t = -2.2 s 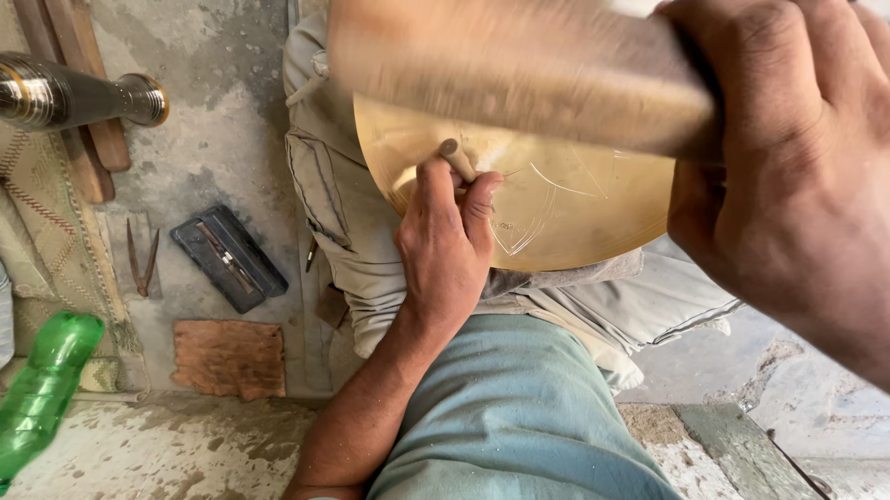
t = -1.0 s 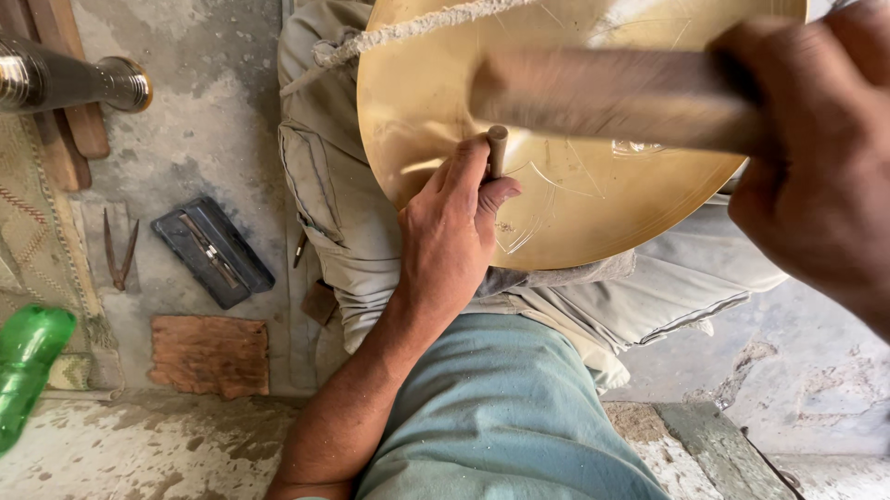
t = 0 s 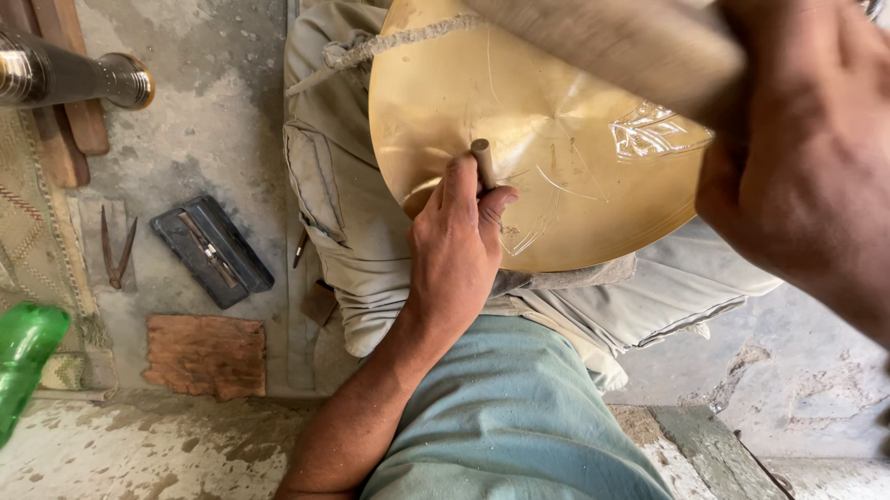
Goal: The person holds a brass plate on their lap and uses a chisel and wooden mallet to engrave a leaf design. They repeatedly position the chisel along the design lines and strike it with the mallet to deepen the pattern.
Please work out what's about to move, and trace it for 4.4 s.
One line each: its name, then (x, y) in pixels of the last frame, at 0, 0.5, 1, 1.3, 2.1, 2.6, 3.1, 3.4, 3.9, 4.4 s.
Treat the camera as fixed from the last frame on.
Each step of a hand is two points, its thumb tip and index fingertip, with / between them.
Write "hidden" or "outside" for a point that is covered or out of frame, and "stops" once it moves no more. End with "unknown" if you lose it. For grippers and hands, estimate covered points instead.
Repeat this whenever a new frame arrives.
wooden mallet stick: (626, 42) (626, 125) (621, 133) (619, 144) (829, 113) (880, 91) (867, 83) (854, 71) (696, 81) (702, 66)
metal chisel: (485, 165) (486, 170) (491, 183) (490, 193) (503, 109) (557, 107) (547, 109) (550, 108) (536, 133) (532, 138)
left hand: (516, 191)/(482, 172) (518, 197)/(483, 183) (522, 201)/(484, 193) (524, 201)/(485, 194) (537, 136)/(512, 90) (564, 144)/(566, 77) (551, 145)/(553, 85) (552, 145)/(546, 86) (549, 156)/(542, 97) (549, 163)/(531, 117)
right hand: (670, 146)/(689, 71) (695, 125)/(694, 56) (695, 152)/(690, 82) (703, 142)/(697, 94) (798, 182)/(805, 113) (804, 144)/(820, 82) (824, 118)/(820, 41) (821, 107)/(809, 16) (803, 121)/(809, 19) (813, 107)/(784, 13)

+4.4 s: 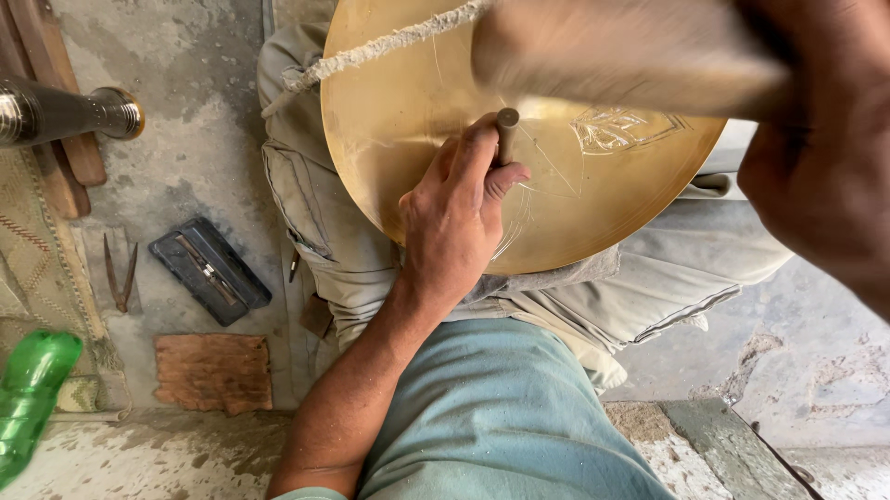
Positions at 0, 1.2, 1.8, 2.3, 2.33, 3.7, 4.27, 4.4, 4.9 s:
wooden mallet stick: (661, 56) (590, 127) (584, 143) (802, 172) (803, 171) (671, 146) (740, 172) (641, 182) (642, 192)
metal chisel: (505, 139) (482, 181) (486, 190) (500, 115) (502, 113) (522, 142) (521, 158) (515, 174) (529, 184)
left hand: (525, 163)/(501, 119) (519, 190)/(484, 184) (522, 193)/(488, 182) (523, 150)/(507, 89) (527, 151)/(513, 88) (530, 176)/(531, 115) (527, 194)/(532, 129) (525, 198)/(532, 135) (520, 208)/(545, 156)
right hand: (777, 87)/outside (713, 139)/(634, 46) (738, 193)/(687, 82) (701, 231)/(748, 224) (701, 236)/(750, 226) (704, 198)/(761, 130) (705, 234)/(725, 189) (696, 220)/(722, 186) (677, 242)/(709, 204)

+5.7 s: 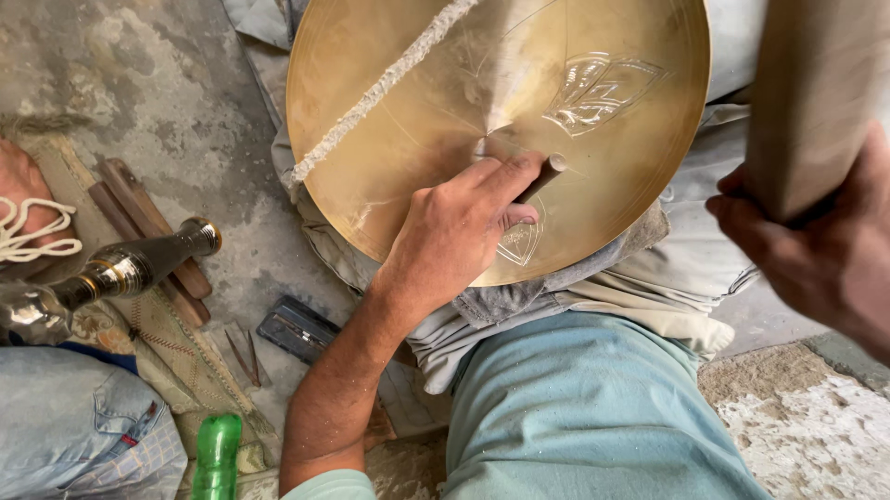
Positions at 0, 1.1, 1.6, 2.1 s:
wooden mallet stick: (814, 104) (788, 26) (552, 63) (563, 72)
metal chisel: (540, 181) (480, 156) (474, 158) (476, 170)
left hand: (533, 212)/(542, 158) (511, 172)/(476, 138) (509, 171)/(475, 165) (510, 177)/(473, 165)
right hand: (726, 197)/(745, 152) (745, 104)/(735, 6) (752, 23)/outside (726, 27)/outside

